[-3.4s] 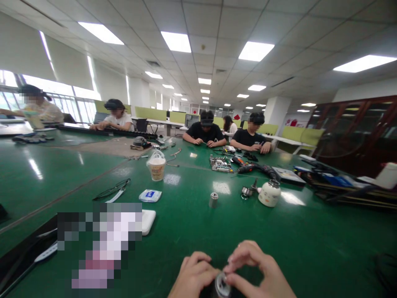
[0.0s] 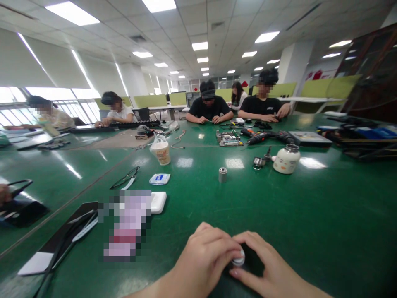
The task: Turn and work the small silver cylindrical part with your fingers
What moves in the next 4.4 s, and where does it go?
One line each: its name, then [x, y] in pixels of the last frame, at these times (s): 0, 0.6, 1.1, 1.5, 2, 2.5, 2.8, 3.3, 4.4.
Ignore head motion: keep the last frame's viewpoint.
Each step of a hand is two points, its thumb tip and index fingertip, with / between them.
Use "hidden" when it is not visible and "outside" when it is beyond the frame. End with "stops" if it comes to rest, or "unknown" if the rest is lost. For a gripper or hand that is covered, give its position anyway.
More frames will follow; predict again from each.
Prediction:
left hand: [237, 253]/[244, 255] [244, 274]/[238, 248] [244, 275]/[239, 249] [245, 273]/[239, 248] [245, 272]/[238, 250] [234, 253]/[235, 242] [237, 246]/[240, 243] [218, 225]/[223, 222] [236, 257]/[242, 247]
right hand: [233, 271]/[229, 254] [235, 249]/[230, 247] [250, 218]/[249, 221] [244, 230]/[242, 233] [236, 247]/[233, 250] [235, 266]/[230, 245] [235, 265]/[230, 249] [236, 266]/[230, 247] [249, 259]/[243, 229]

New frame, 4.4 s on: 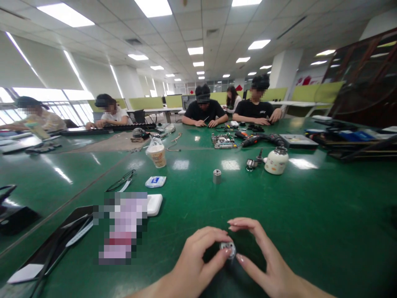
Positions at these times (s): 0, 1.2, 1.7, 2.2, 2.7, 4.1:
left hand: [228, 253]/[233, 243] [234, 269]/[232, 239] [234, 268]/[231, 238] [234, 267]/[232, 240] [225, 251]/[228, 242] [227, 244]/[231, 243]
right hand: [240, 255]/[234, 227] [248, 223]/[249, 219] [230, 242]/[230, 240] [228, 246]/[232, 250] [227, 266]/[225, 245] [227, 263]/[223, 250]

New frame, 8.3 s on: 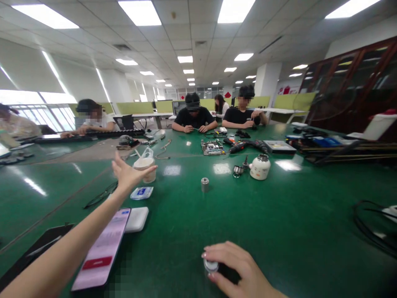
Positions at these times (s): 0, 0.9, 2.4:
right hand: [214, 279]/[204, 259] [215, 282]/[208, 257] [235, 225]/[229, 221]

